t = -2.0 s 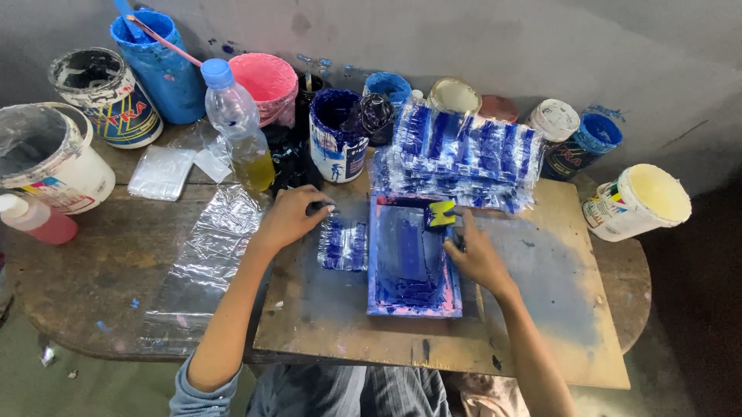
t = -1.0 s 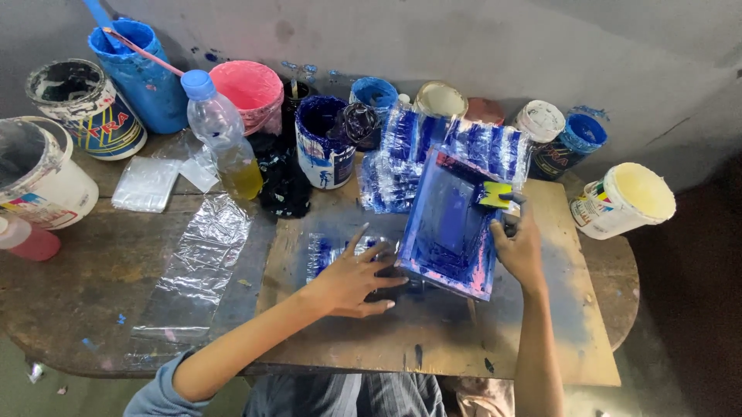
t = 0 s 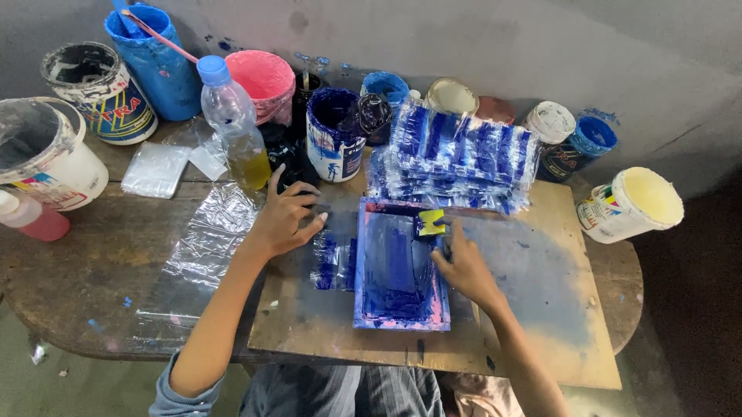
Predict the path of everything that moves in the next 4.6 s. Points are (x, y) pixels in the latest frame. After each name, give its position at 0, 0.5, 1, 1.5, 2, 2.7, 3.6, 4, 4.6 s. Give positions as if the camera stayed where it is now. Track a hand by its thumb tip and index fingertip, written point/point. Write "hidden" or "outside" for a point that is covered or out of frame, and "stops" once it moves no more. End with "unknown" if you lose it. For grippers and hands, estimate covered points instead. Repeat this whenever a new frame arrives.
small yellow squeegee: (430, 222) (427, 227) (426, 228) (426, 229) (424, 227) (408, 217) (412, 254) (412, 281) (403, 298)
left hand: (326, 214)/(312, 223) (345, 238)/(353, 224) (343, 241)/(353, 225) (346, 239)/(349, 218) (363, 265)/(366, 217) (364, 274)/(364, 218) stops
right hand: (430, 257)/(449, 225) (430, 257)/(439, 227) (429, 258)/(439, 231) (429, 252)/(443, 227) (428, 231)/(444, 211) (424, 220)/(416, 217) (429, 264)/(419, 259) (433, 293)/(421, 285) (415, 318)/(408, 298)

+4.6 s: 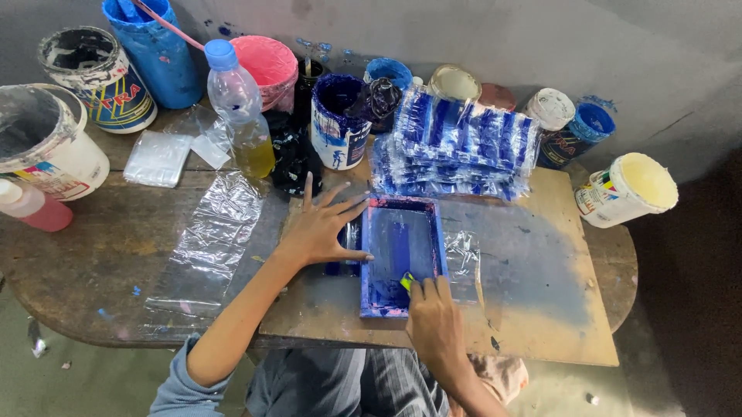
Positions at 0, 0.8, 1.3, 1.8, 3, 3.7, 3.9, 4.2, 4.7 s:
small yellow squeegee: (408, 281) (394, 280) (425, 213) (416, 209) (391, 224) (408, 260) (421, 213) (412, 202) (408, 216)
right hand: (420, 301)/(413, 281) (395, 287)/(396, 280) (430, 211)/(431, 208) (423, 208)/(425, 201) (399, 218)/(391, 215) (418, 256)/(408, 255) (428, 212)/(424, 204) (422, 204)/(418, 199) (420, 221)/(411, 216)

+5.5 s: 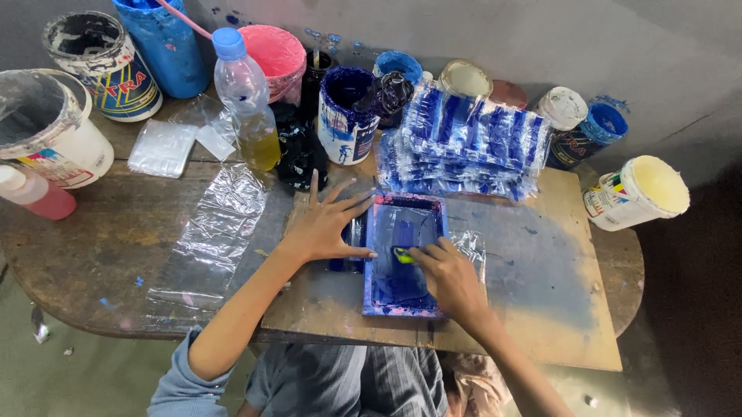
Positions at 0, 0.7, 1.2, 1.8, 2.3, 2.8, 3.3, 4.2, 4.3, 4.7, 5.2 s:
small yellow squeegee: (403, 255) (416, 243) (416, 222) (403, 275) (422, 218) (403, 211) (398, 243) (416, 211) (413, 206) (411, 239) (403, 287)
right hand: (420, 260)/(411, 256) (426, 246)/(422, 246) (430, 229)/(423, 226) (412, 289)/(409, 270) (428, 223)/(430, 216) (407, 218)/(406, 213) (415, 246)/(406, 244) (427, 217)/(425, 215) (424, 211)/(421, 208) (424, 246)/(416, 241) (421, 298)/(410, 282)

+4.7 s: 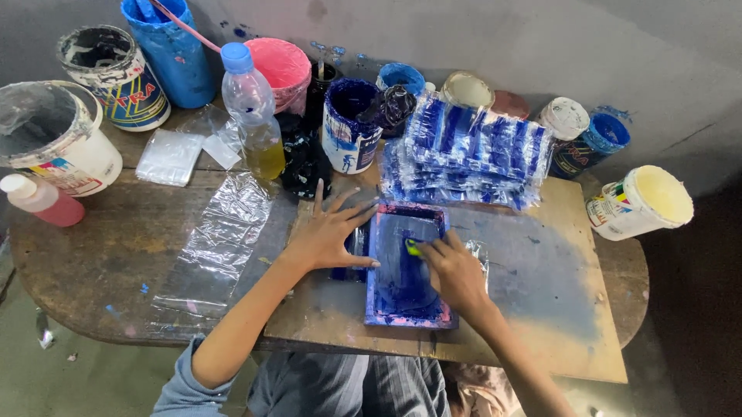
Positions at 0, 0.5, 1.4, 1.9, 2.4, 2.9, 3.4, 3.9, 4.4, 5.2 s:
small yellow squeegee: (413, 248) (405, 296) (435, 220) (434, 220) (434, 219) (436, 218) (437, 218) (437, 222) stops
clear plastic bag with blue stripes: (349, 273) (349, 273) (349, 273) (349, 273) (349, 273) (349, 273) (349, 273) (349, 273) (351, 266) (354, 254)
left hand: (379, 267)/(377, 212) (375, 271)/(378, 205) (346, 219)/(337, 222) (354, 221)/(345, 219) (338, 211)/(334, 210) (327, 232)/(323, 230) (330, 237)/(329, 229) (330, 230)/(326, 229) (342, 251)/(328, 214) (333, 245)/(319, 210)
right hand: (426, 256)/(418, 250) (423, 308)/(412, 291) (442, 218)/(445, 206) (436, 218)/(443, 204) (434, 239)/(441, 194) (436, 241)/(439, 213) (436, 244)/(437, 218) (440, 245)/(441, 219) (442, 246)/(441, 218) (448, 248)/(447, 215)

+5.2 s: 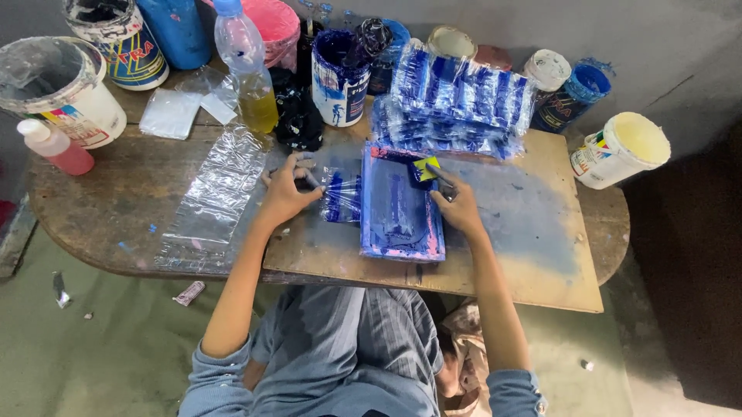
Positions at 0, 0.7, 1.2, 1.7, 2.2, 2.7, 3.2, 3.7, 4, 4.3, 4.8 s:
blue screen printing frame: (402, 203) (404, 203) (404, 202) (405, 202) (412, 200) (484, 174) (410, 202) (399, 203) (396, 204) stops
small yellow squeegee: (425, 169) (427, 169) (427, 169) (428, 169) (432, 167) (511, 142) (435, 163) (424, 164) (421, 164) stops
clear plastic bag with blue stripes: (342, 195) (343, 194) (344, 195) (347, 194) (348, 194) (362, 193) (332, 181) (328, 169) stops
left hand: (324, 190)/(310, 159) (324, 189)/(307, 159) (322, 189)/(307, 160) (325, 190)/(309, 161) (325, 191)/(315, 160) (308, 184)/(303, 164) (299, 161)/(297, 168) (299, 161)/(291, 179) (298, 160)/(292, 172) stops
right hand: (432, 193)/(430, 162) (434, 194)/(431, 163) (435, 192)/(433, 164) (434, 192)/(433, 163) (438, 191)/(438, 162) (516, 173)/(519, 141) (440, 189)/(441, 159) (427, 191)/(423, 159) (425, 192)/(422, 163) (425, 193)/(423, 165) (422, 196)/(421, 169)

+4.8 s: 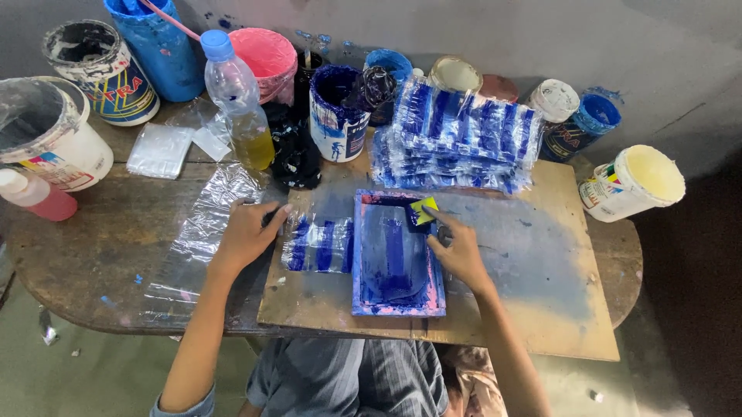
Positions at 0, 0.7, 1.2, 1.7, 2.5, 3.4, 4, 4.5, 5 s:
small yellow squeegee: (423, 212) (421, 212) (411, 199) (394, 207) (393, 258) (397, 259) (396, 210) (395, 220) (395, 247)
left hand: (289, 208)/(284, 214) (362, 219)/(362, 183) (363, 236)/(363, 191) (366, 241)/(364, 193) stops
right hand: (425, 240)/(424, 211) (421, 209)/(433, 191) (421, 203)/(418, 193) (406, 213)/(399, 209) (408, 265)/(398, 262) (407, 269)/(402, 265) (405, 215)/(399, 212) (407, 225)/(400, 221) (405, 254)/(397, 249)

